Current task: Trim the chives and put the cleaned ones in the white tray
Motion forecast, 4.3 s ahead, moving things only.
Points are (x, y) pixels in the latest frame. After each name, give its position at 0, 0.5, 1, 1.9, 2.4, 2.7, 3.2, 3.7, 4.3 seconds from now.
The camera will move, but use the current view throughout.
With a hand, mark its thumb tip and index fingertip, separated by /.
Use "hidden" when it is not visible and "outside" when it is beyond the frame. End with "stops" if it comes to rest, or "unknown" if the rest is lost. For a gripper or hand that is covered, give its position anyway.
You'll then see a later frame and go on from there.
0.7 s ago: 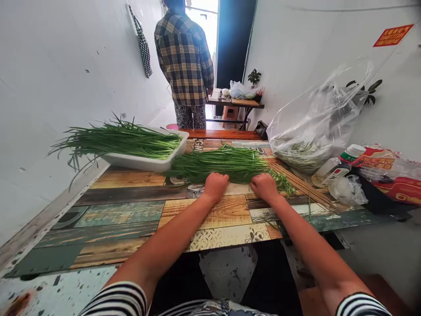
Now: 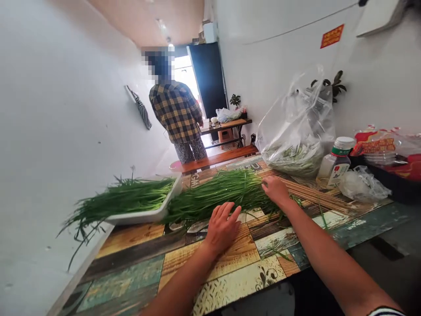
left hand: (238, 220)/(239, 207) (222, 168)/(213, 170) (229, 173)/(222, 180) (228, 179)/(223, 175) (222, 209)/(226, 191) (227, 210)/(230, 193) (243, 213)/(243, 213) (249, 220)/(248, 220) (247, 222)/(249, 221)
right hand: (262, 185)/(260, 185) (241, 204)/(249, 207) (239, 211)/(241, 209) (244, 197)/(246, 200) (259, 184)/(255, 185) (256, 185)/(255, 184) (252, 207)/(250, 205) (259, 217)/(256, 218) (249, 211)/(254, 214)

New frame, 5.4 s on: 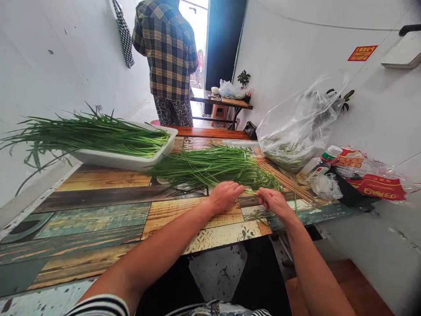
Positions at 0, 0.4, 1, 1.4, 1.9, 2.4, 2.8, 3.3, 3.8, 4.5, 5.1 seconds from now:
left hand: (238, 193)/(240, 192) (239, 191)/(240, 188) (237, 195)/(237, 194) (235, 197)/(235, 194) (233, 197)/(234, 194) (239, 189)/(243, 182) (242, 195)/(246, 193) (242, 196)/(243, 196) (242, 199)/(241, 201) (243, 200)/(243, 198) (237, 198)/(239, 198)
right hand: (257, 188)/(258, 200) (267, 184)/(262, 189) (257, 170)/(257, 168) (256, 167)/(254, 168) (254, 167)/(253, 167) (261, 189)/(260, 190) (266, 204)/(263, 205) (258, 198)/(256, 192) (247, 200)/(246, 197) (247, 198)/(246, 194) (247, 195)/(247, 194)

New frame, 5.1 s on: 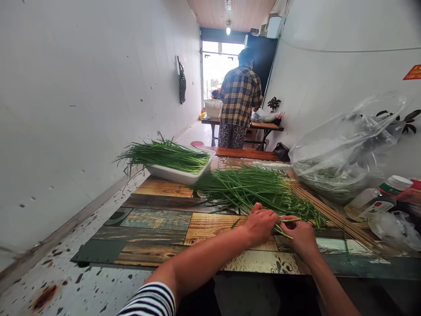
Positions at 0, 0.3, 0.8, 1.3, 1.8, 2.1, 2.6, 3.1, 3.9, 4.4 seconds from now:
small bunch of green chives: (253, 213) (249, 211) (249, 209) (248, 209) (248, 208) (247, 209) (253, 212) (247, 204) (248, 209) (248, 209)
left hand: (270, 223)/(272, 224) (266, 214)/(268, 218) (265, 219)/(267, 220) (268, 218)/(268, 221) (267, 218)/(267, 221) (269, 218)/(267, 221) (270, 223)/(273, 227) (264, 212)/(271, 206) (262, 217)/(271, 216) (270, 220)/(272, 220)
right hand: (281, 222)/(281, 221) (311, 212)/(310, 215) (283, 216)/(282, 215) (282, 219)/(281, 222) (307, 211)/(314, 219) (306, 212)/(310, 225) (282, 224)/(291, 237) (288, 216)/(286, 213) (298, 215)/(295, 206) (285, 217)/(280, 219)

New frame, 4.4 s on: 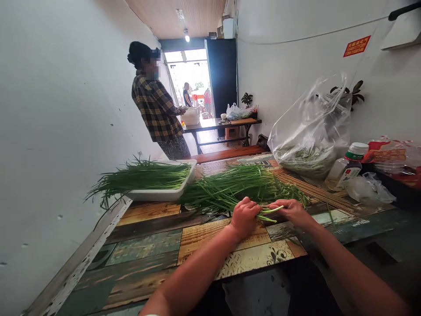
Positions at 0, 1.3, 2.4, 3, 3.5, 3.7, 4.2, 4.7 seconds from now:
right hand: (272, 206)/(269, 209) (272, 212)/(271, 213) (278, 192)/(275, 191) (277, 205)/(277, 206) (282, 216)/(276, 214) (289, 206)/(287, 206) (279, 217)/(271, 212) (286, 204)/(295, 212)

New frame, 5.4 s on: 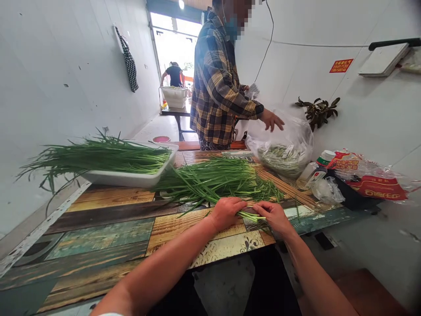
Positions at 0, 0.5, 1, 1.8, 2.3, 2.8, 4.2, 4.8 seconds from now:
left hand: (244, 210)/(247, 206) (242, 207)/(246, 206) (241, 200)/(245, 195) (243, 206)/(246, 203) (240, 207)/(245, 204) (240, 207)/(244, 205) (237, 206)/(243, 202) (243, 206)/(244, 207)
right hand: (254, 207)/(252, 210) (260, 193)/(261, 200) (253, 202)/(248, 201) (259, 199)/(257, 202) (267, 196)/(263, 199) (249, 199)/(256, 209) (256, 189)/(255, 189) (273, 197)/(271, 202)

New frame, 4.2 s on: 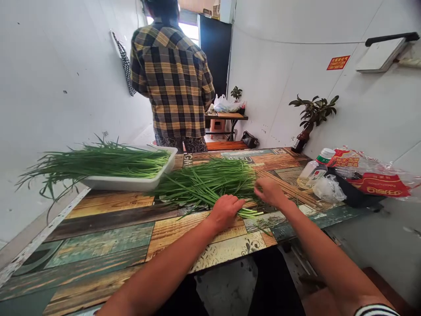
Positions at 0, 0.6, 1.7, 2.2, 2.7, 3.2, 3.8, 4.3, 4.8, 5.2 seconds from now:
right hand: (256, 189)/(255, 190) (273, 197)/(271, 203) (255, 193)/(253, 193) (256, 205)/(256, 205) (271, 194)/(268, 192) (265, 191)/(263, 191) (248, 208)/(257, 218) (262, 186)/(261, 188) (257, 186)/(257, 189) (261, 211)/(255, 207)

